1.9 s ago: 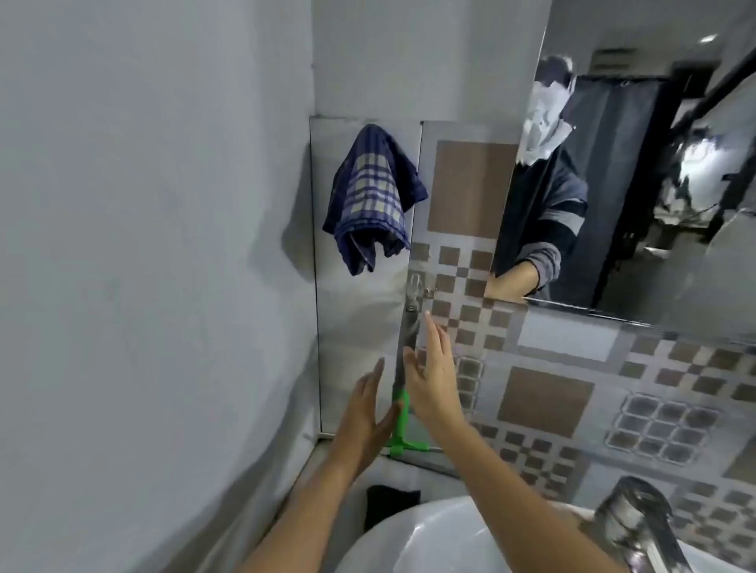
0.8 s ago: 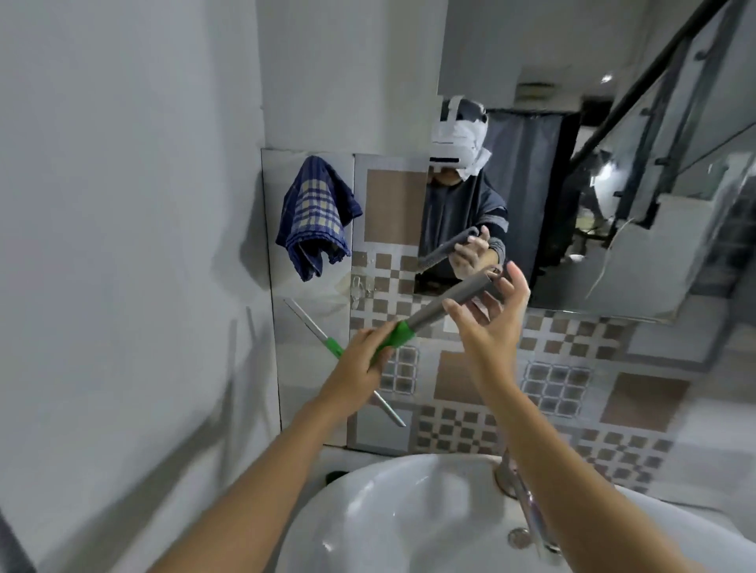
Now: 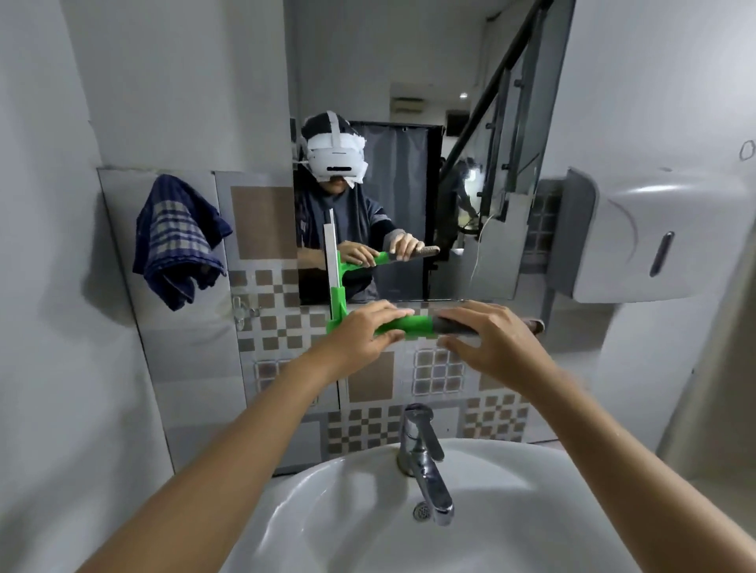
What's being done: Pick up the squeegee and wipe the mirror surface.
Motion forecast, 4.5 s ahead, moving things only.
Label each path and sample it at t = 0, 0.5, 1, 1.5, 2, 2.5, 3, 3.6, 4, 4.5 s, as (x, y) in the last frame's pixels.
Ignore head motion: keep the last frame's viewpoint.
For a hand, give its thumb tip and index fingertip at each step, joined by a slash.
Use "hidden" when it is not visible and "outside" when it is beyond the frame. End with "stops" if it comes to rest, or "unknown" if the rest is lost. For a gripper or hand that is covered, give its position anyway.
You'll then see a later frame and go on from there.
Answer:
green and grey squeegee: (405, 326) (449, 210) (453, 8) outside outside outside outside (520, 27) (449, 54) (372, 51)
left hand: (404, 329)/(411, 303) (451, 215)/(432, 178) (347, 133)/(317, 102) (349, 136)/(320, 96) (345, 133)/(316, 96) (354, 135)/(319, 100) (355, 133)/(319, 104) (347, 142)/(315, 91) (338, 146)/(317, 94) (331, 173)/(312, 120)
right hand: (440, 342)/(436, 310) (477, 228)/(471, 203) (485, 34)/(482, 4) outside outside outside outside/(569, 2) (513, 56)/(508, 85) (443, 88)/(437, 107) (363, 86)/(376, 90)

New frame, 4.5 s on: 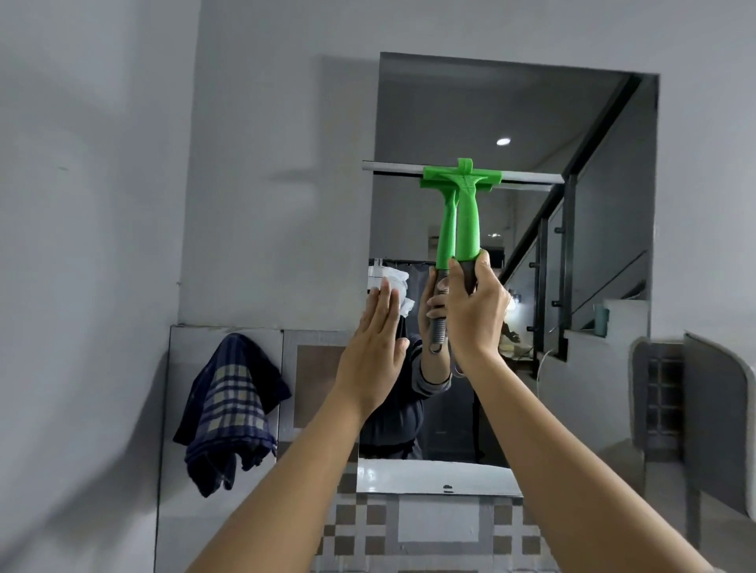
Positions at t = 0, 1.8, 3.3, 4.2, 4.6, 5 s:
green and grey squeegee: (468, 227) (665, 267) (524, 347) (485, 344) (531, 339) (561, 351)
left hand: (407, 334)/(393, 284) (405, 363)/(387, 320) (415, 394)/(394, 347) (420, 437)/(385, 399) (432, 437)/(386, 401) (422, 435)/(382, 402)
right hand: (453, 255)/(462, 256) (706, 300)/(700, 264) (514, 379)/(520, 375) (506, 385)/(516, 344) (565, 365)/(558, 322) (592, 376)/(578, 334)

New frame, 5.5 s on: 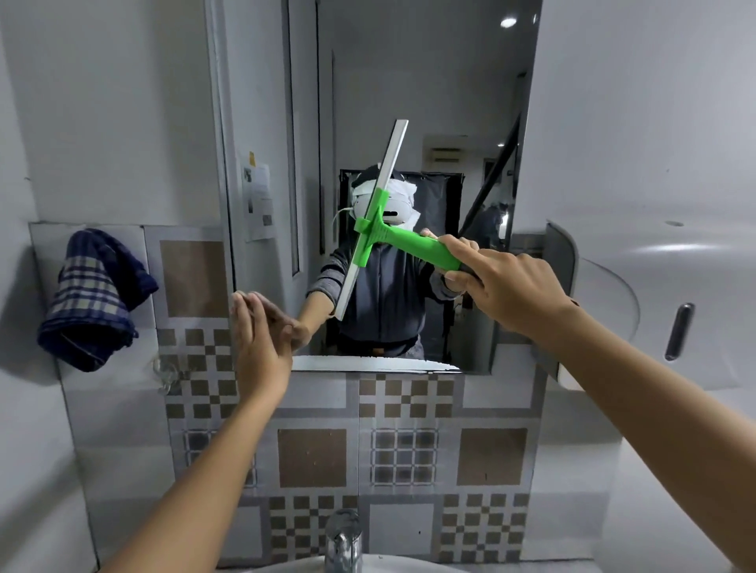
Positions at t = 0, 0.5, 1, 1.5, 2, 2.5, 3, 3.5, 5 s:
green and grey squeegee: (421, 247) (465, 280) (470, 321) (414, 350) (288, 338) (247, 356) (370, 374) (417, 407) (278, 455)
left hand: (287, 324)/(250, 292) (288, 325)/(252, 295) (273, 244)/(253, 204) (268, 207)/(252, 160) (259, 214)/(249, 161) (264, 222)/(251, 170) (280, 257)/(256, 213) (289, 277)/(262, 233) (296, 436)/(322, 400)
right hand: (448, 269)/(439, 224) (493, 316)/(492, 265) (491, 363)/(507, 319) (414, 379)/(434, 361) (295, 369)/(335, 347) (278, 392)/(310, 352) (397, 414)/(408, 373) (424, 451)/(445, 415) (336, 463)/(327, 412)

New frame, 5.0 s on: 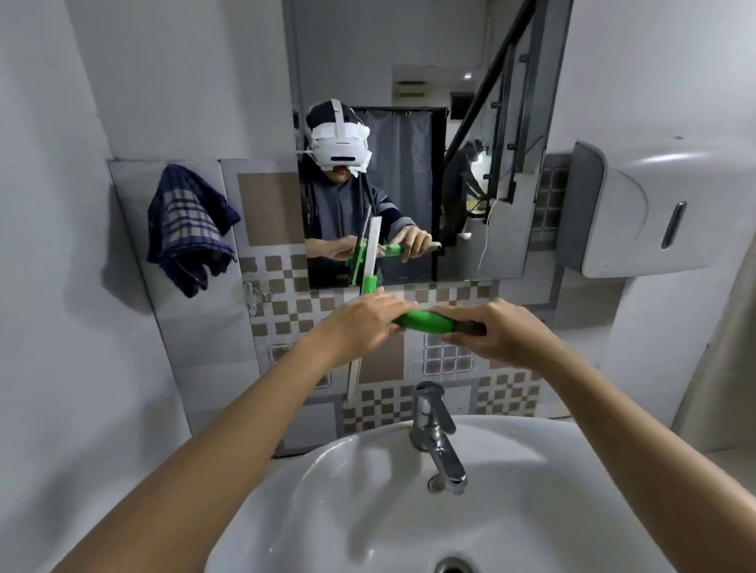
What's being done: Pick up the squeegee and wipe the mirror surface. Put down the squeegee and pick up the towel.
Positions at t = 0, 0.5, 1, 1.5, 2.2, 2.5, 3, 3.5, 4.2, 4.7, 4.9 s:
green and grey squeegee: (419, 320) (346, 314) (284, 336) (255, 391) (260, 406) (262, 401) stops
blue plaid towel: (190, 228) (190, 228) (190, 228) (190, 228) (190, 228) (190, 228) (190, 228) (200, 231) (267, 231) (323, 300) (311, 307)
left hand: (400, 322)/(415, 295) (341, 333)/(337, 309) (285, 356)/(280, 332) (259, 408)/(247, 383) (264, 418)/(253, 399) (261, 409)/(257, 392) (153, 225)/(149, 212) (186, 195)/(168, 155) (251, 192)/(221, 140) (300, 260)/(317, 230) (278, 263)/(290, 230)
right hand: (443, 332)/(427, 300) (383, 296)/(396, 257) (285, 309)/(318, 261) (248, 370)/(266, 322) (252, 387)/(264, 345) (253, 383)/(265, 345) (245, 260)/(243, 243) (218, 197)/(216, 192) (248, 107)/(235, 101) (325, 218)/(315, 210) (338, 263)/(322, 254)

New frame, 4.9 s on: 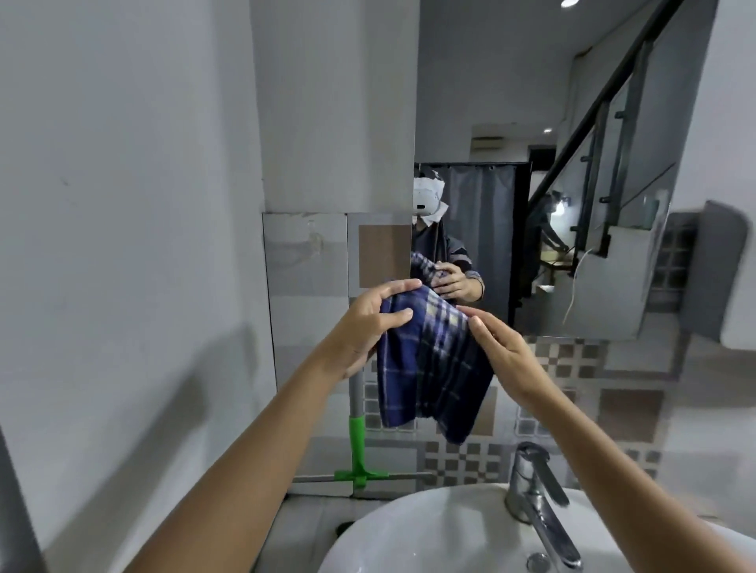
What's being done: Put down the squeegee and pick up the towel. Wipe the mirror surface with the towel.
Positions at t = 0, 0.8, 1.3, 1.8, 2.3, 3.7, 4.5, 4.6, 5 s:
blue plaid towel: (432, 359) (441, 403) (489, 414) (527, 292) (515, 116) (534, 78) outside (682, 9) (562, 43)
left hand: (414, 316)/(425, 287) (415, 368)/(414, 351) (459, 367)/(460, 351) (505, 248)/(502, 223) (504, 83)/(494, 50) (465, 146)/(451, 107) (461, 152)/(447, 113) (462, 151)/(447, 113) (467, 163)/(449, 126)
right hand: (466, 321)/(448, 310) (459, 368)/(462, 351) (517, 380)/(519, 368) (558, 246)/(560, 237) (543, 62)/(543, 55) (495, 63)/(535, 19) outside outside (515, 24)/outside

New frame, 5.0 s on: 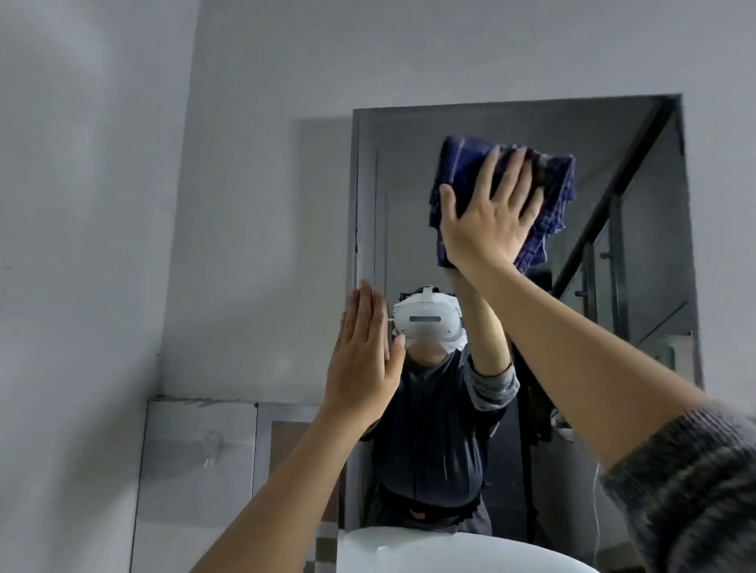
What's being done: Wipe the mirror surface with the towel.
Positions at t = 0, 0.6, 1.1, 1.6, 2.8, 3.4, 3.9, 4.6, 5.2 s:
blue plaid towel: (502, 204) (529, 238) (617, 315) (400, 368) (412, 503) (657, 571) outside (342, 553) outside
left hand: (399, 336)/(376, 289) (404, 382)/(377, 335) (396, 298)/(382, 251) (395, 244)/(383, 196) (413, 326)/(400, 278) (421, 375)/(405, 329) (407, 504)/(409, 486) (293, 497)/(294, 494) outside
right hand: (443, 186)/(494, 149) (480, 265)/(482, 206) (574, 284)/(640, 263) (355, 370)/(382, 317) (380, 552)/(369, 484) (609, 540)/(672, 527) (429, 551)/(488, 525) outside/(344, 513) outside

